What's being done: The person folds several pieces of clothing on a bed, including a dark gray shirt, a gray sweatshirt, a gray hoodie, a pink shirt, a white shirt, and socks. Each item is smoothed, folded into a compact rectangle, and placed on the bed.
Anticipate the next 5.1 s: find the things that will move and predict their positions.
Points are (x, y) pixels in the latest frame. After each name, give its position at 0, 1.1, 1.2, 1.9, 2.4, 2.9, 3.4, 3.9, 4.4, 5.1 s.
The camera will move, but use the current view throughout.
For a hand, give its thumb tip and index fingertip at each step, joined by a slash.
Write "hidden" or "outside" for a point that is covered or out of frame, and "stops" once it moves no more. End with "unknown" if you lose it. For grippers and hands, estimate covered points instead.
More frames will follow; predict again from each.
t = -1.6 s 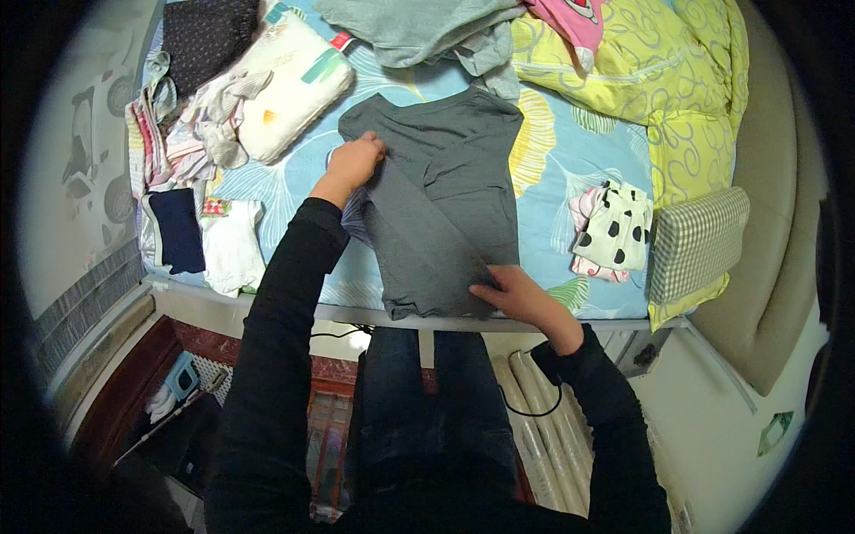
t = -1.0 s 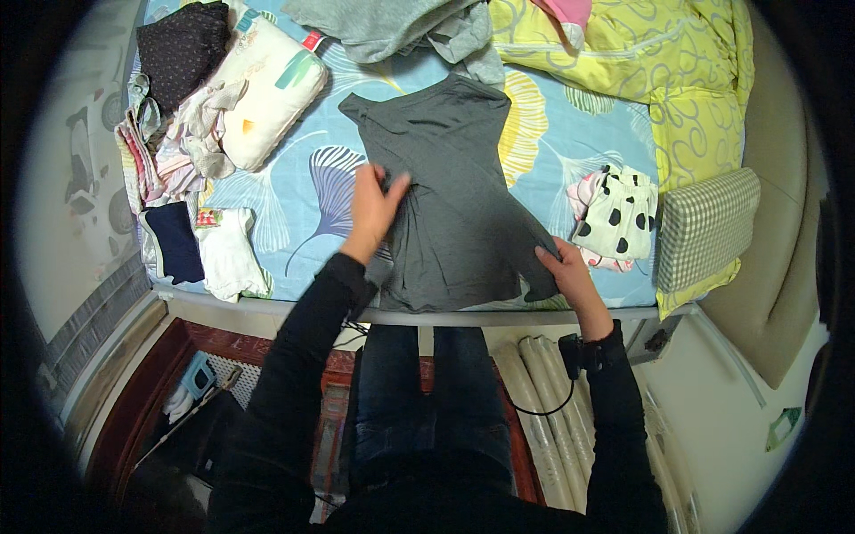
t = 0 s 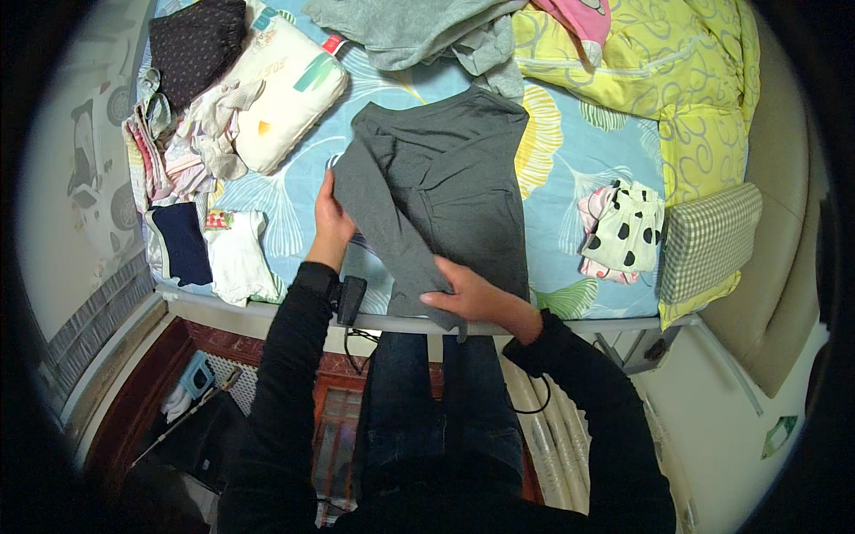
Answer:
dark gray long-sleeve shirt: (448, 207) (448, 201) (451, 203) (446, 201) (447, 200) (452, 202) (450, 197) (446, 199) (450, 226) (444, 177)
left hand: (328, 172)/(352, 164) (381, 144)/(381, 142) (401, 186)/(396, 183) (394, 281)/(378, 265) (427, 299)/(417, 287) (434, 216)/(443, 214) (438, 221)/(448, 225) (405, 281)/(396, 283) (388, 309)/(381, 292) (386, 185)/(357, 180)
right hand: (427, 292)/(417, 272) (514, 300)/(502, 292) (512, 293)/(500, 288) (514, 279)/(512, 261) (517, 287)/(510, 282) (527, 294)/(519, 285) (512, 290)/(507, 282) (514, 274)/(522, 272) (535, 303)/(524, 293) (508, 188)/(531, 184)

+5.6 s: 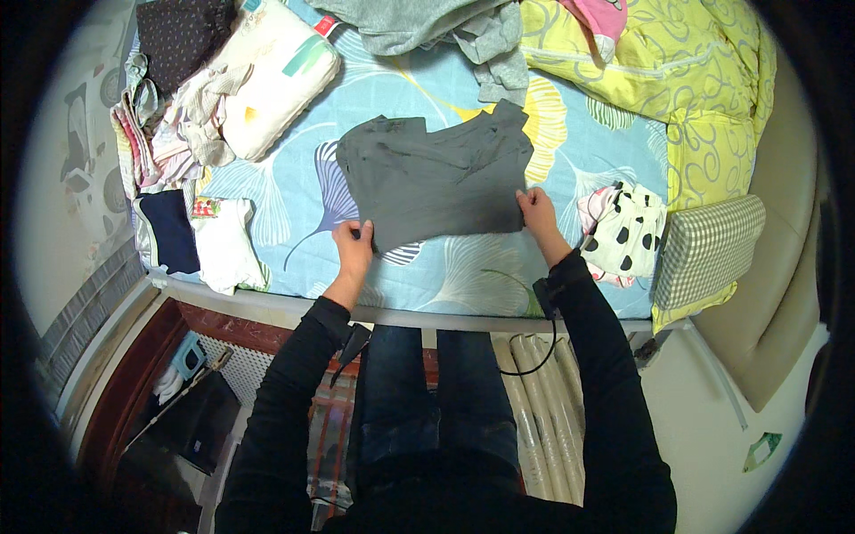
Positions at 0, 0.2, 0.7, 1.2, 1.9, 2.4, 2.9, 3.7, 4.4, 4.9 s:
dark gray long-sleeve shirt: (436, 179) (438, 180) (439, 178) (436, 172) (441, 190) (491, 187) (480, 234) (367, 248) (175, 205) (162, 225)
left hand: (364, 219)/(358, 223) (381, 197)/(372, 183) (361, 137)/(355, 133) (382, 186)/(360, 182) (389, 204)/(385, 194) (499, 240)/(498, 209) (468, 278)/(471, 268) (350, 290)/(361, 280) (190, 262)/(185, 253) (220, 205)/(213, 190)
right hand: (518, 189)/(528, 195) (511, 185)/(520, 173) (512, 139)/(518, 130) (496, 177)/(517, 171) (502, 211)/(503, 197) (526, 210)/(511, 208) (496, 264)/(491, 256) (372, 286)/(380, 262) (348, 297)/(348, 281) (403, 270)/(403, 256)

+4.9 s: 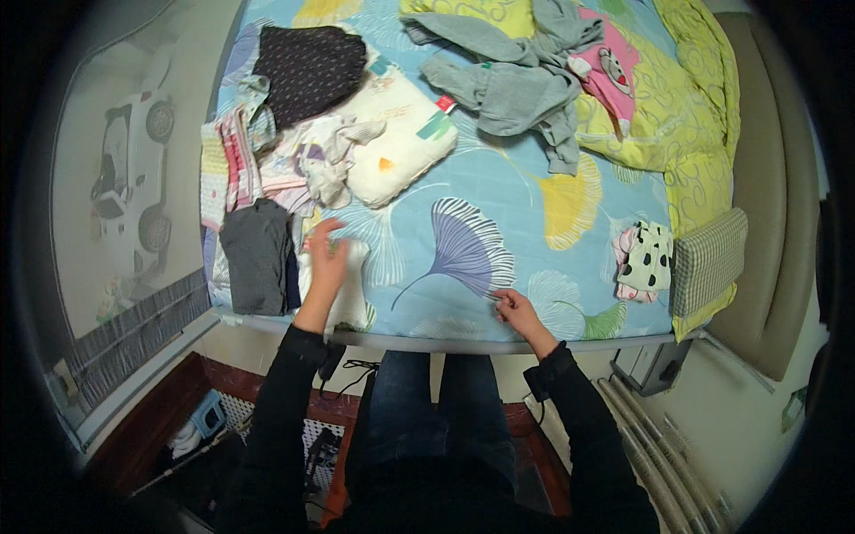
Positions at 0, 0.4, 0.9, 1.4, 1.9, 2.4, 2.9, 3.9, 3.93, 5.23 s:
light gray sweatpants: (524, 73) (524, 73) (566, 110) (553, 126) (556, 130) (580, 266) (510, 378) (572, 527) outside outside
left hand: (346, 241)/(341, 226) (501, 164)/(503, 150) (519, 212)/(521, 199) (465, 297)/(473, 275) (471, 297)/(474, 281) (470, 433)/(479, 427) (453, 328)/(467, 323) (510, 516)/(523, 495) (509, 520)/(520, 501) outside/(402, 517)
right hand: (495, 306)/(492, 296) (531, 319)/(528, 311) (536, 296)/(531, 288) (523, 223)/(532, 213) (484, 361)/(476, 365) (564, 276)/(544, 263) (497, 422)/(496, 418) (586, 492)/(602, 465) (593, 503)/(609, 481) outside

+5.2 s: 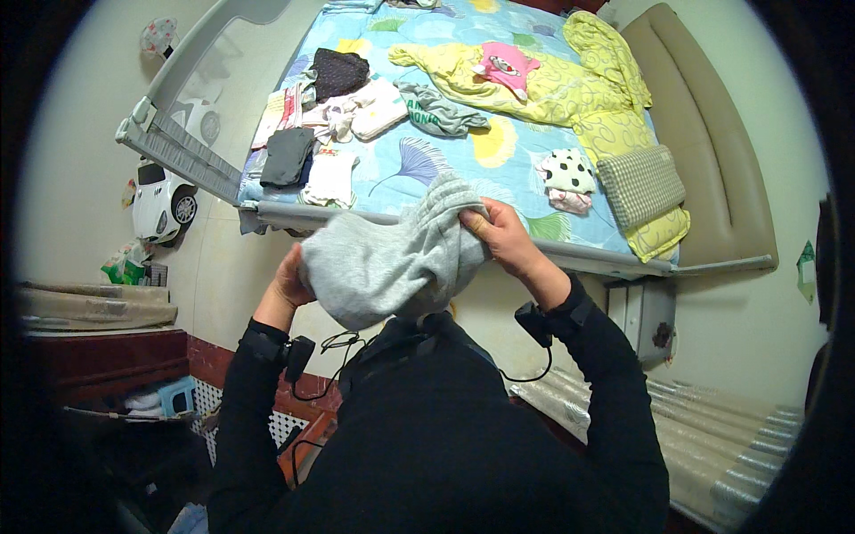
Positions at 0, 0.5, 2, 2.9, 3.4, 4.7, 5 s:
light gray sweatpants: (394, 260) (352, 271) (251, 276) (338, 253) (390, 246) (410, 235) (412, 217)
left hand: (305, 250)/(343, 231) (298, 291)/(305, 251) (152, 288)/(148, 275) (242, 257)/(242, 231) (278, 226)/(282, 217) (323, 193)/(327, 191) (368, 196)/(369, 189)
right hand: (461, 223)/(449, 215) (409, 274)/(384, 246) (367, 256)/(348, 240) (460, 228)/(474, 211) (476, 223)/(501, 216) (500, 209)/(513, 204) (463, 211)/(473, 200)

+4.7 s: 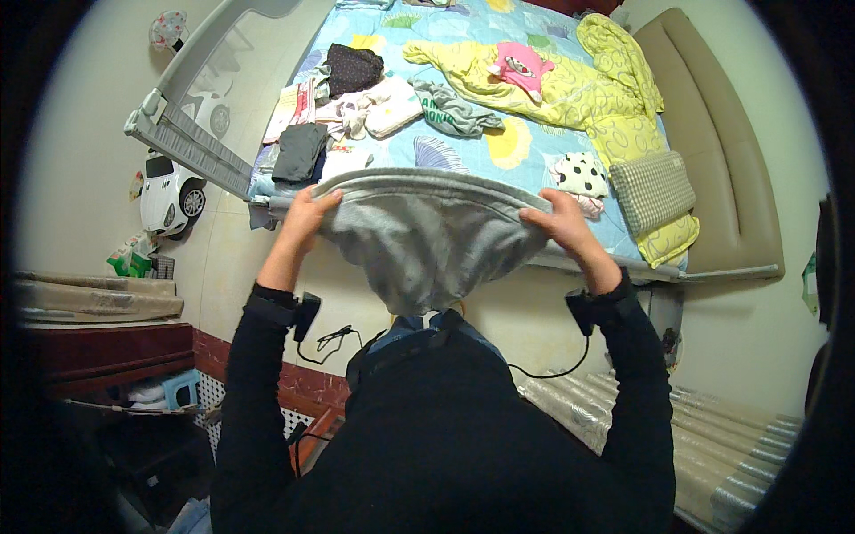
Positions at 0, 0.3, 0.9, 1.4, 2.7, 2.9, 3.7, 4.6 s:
light gray sweatpants: (430, 238) (434, 219) (452, 256) (441, 231) (526, 212) (577, 261) (482, 195) (484, 198)
left hand: (341, 192)/(345, 190) (390, 197)/(389, 189) (424, 237)/(439, 231) (432, 231)/(441, 217) (444, 258)/(449, 228) (424, 276)/(430, 264) (321, 204)/(310, 201) (363, 192)/(350, 188)
right hand: (521, 214)/(533, 209) (485, 215)/(494, 204) (482, 234)/(474, 240) (481, 251)/(481, 190) (559, 202)/(562, 179) (697, 243)/(707, 191) (600, 206)/(595, 202) (597, 233)/(605, 225)

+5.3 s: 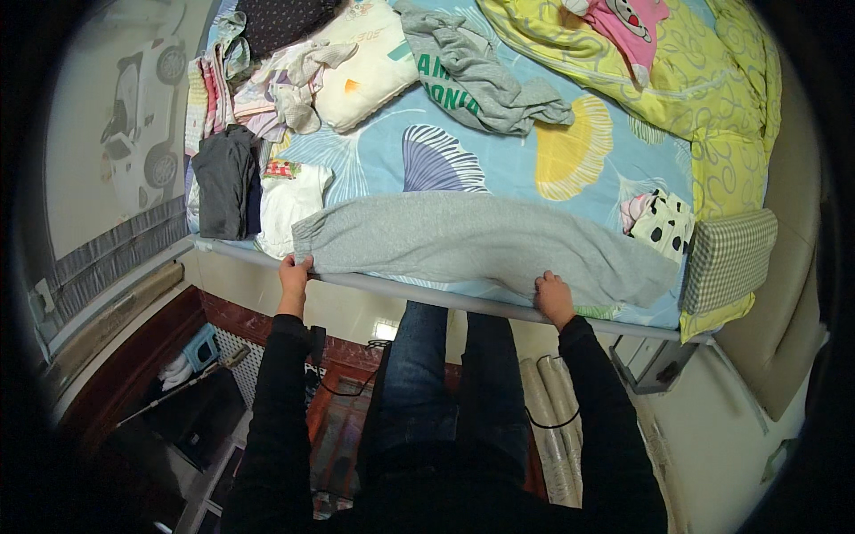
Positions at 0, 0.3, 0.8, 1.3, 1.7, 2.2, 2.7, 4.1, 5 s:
light gray sweatpants: (481, 243) (480, 241) (485, 241) (425, 226) (427, 228) (462, 233) (516, 247) (481, 236) (484, 234)
left hand: (310, 251)/(298, 249) (321, 236)/(306, 245) (324, 238)/(331, 248) (219, 231)/(217, 226) (220, 208)/(219, 203) (276, 185)/(265, 169) (518, 312)/(521, 278) (382, 228)/(363, 221) (392, 222)/(378, 220)
right hand: (539, 295)/(540, 284) (539, 301)/(541, 290) (536, 299)/(538, 288) (541, 301)/(541, 284) (562, 289)/(563, 276) (554, 285)/(555, 273) (528, 275)/(518, 266) (549, 260)/(566, 242) (545, 256)/(565, 250)

